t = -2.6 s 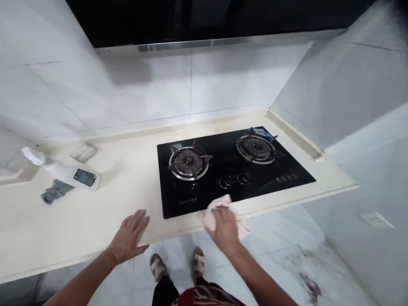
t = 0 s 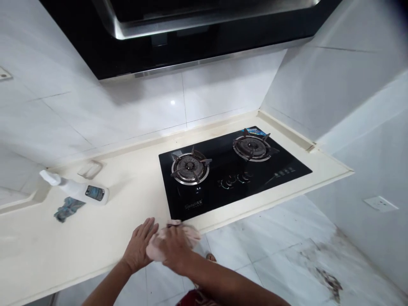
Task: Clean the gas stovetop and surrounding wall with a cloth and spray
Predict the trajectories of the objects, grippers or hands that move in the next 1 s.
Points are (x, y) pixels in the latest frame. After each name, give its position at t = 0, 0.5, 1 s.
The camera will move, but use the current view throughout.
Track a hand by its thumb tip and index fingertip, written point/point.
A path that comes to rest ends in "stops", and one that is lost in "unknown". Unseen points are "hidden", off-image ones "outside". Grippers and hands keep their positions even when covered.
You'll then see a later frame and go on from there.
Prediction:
pale pink cloth: hidden (234, 211) (264, 196)
left hand: (156, 247)/(158, 225) (156, 245)/(157, 225) (240, 213)/(248, 200)

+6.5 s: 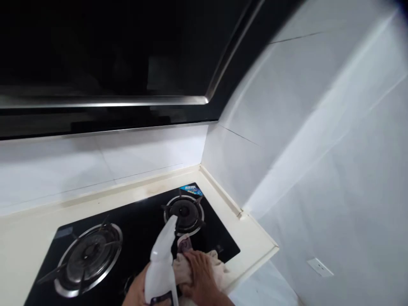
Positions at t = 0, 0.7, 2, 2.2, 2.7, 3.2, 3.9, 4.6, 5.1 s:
pale pink cloth: (194, 265) (204, 256) stops
white spray bottle: (162, 274) (237, 235) (235, 235) (237, 232) (239, 231) (238, 231) (234, 227) (234, 223) (228, 210)
left hand: (170, 296)/(165, 265) (241, 250)/(236, 241) (253, 222)/(249, 215) (255, 218)/(250, 213) (255, 217)/(250, 212) (256, 216)/(249, 210) (252, 210)/(245, 206) (253, 206)/(243, 202) (239, 189)/(233, 189)
right hand: (185, 284)/(184, 256) (238, 247)/(232, 230) (221, 256)/(228, 237) (225, 252)/(231, 235) (229, 247)/(234, 234) (226, 250)/(233, 234) (224, 248)/(231, 232) (225, 245)/(231, 228) (221, 228)/(226, 212)

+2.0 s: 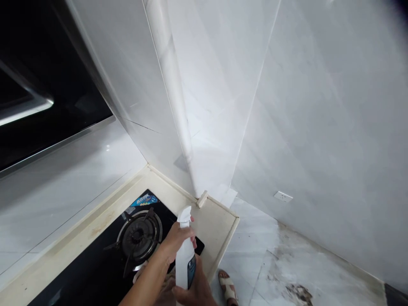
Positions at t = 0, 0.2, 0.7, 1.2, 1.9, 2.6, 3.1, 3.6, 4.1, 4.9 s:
white spray bottle: (185, 255) (186, 250) (189, 246) (188, 246) (183, 245) (181, 242) (169, 231) (166, 227) (150, 204) (145, 195)
left hand: (195, 234)/(195, 221) (197, 227)/(195, 217) (199, 222)/(197, 215) (199, 222)/(196, 212) (192, 218)/(190, 211) (188, 218)/(185, 209) (168, 205)/(165, 204) (164, 205)/(161, 196) (143, 181)/(139, 176) (138, 173)/(136, 172)
right hand: (176, 291)/(184, 255) (180, 281)/(187, 249) (184, 272)/(189, 246) (183, 274)/(189, 246) (181, 273)/(186, 246) (180, 270)/(185, 242) (170, 253)/(173, 228) (168, 246)/(170, 224) (149, 216)/(154, 199) (143, 204)/(148, 192)

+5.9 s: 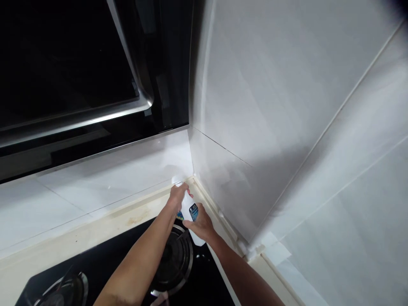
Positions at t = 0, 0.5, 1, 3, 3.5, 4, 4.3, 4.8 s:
pale pink cloth: (161, 300) (161, 300) (161, 300) hidden outside outside outside outside
white spray bottle: (191, 212) (189, 212) (188, 212) hidden hidden outside stops

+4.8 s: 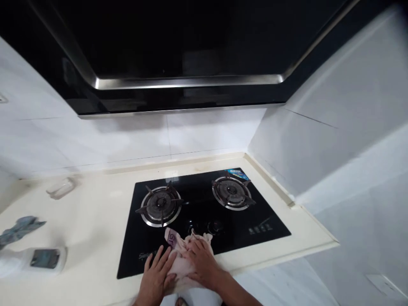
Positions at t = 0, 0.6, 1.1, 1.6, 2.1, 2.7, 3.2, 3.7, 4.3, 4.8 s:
pale pink cloth: (188, 253) (251, 223) (229, 222) (207, 202) (190, 187) (190, 223) (189, 232) (183, 227) (123, 272) (187, 258)
left hand: (173, 271)/(177, 254) (171, 254)/(173, 244) (173, 254)/(173, 245) (172, 257)/(173, 247) (172, 259)/(173, 248) (175, 260)/(174, 249) (175, 258)/(174, 246) (194, 233)/(192, 224) (131, 271)/(132, 261) (203, 270)/(201, 255)
right hand: (184, 280)/(181, 257) (243, 229)/(241, 219) (218, 213)/(217, 212) unknown

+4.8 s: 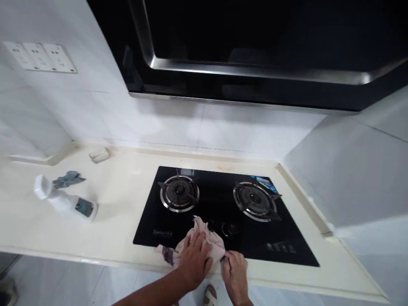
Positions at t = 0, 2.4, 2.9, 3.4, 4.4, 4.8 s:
pale pink cloth: (196, 245) (127, 239) (117, 217) (143, 259) (191, 241) (189, 236)
left hand: (209, 262)/(210, 248) (138, 241)/(138, 231) (127, 210)/(124, 202) (150, 271)/(147, 260) (154, 237)/(156, 224) (173, 245)/(180, 231)

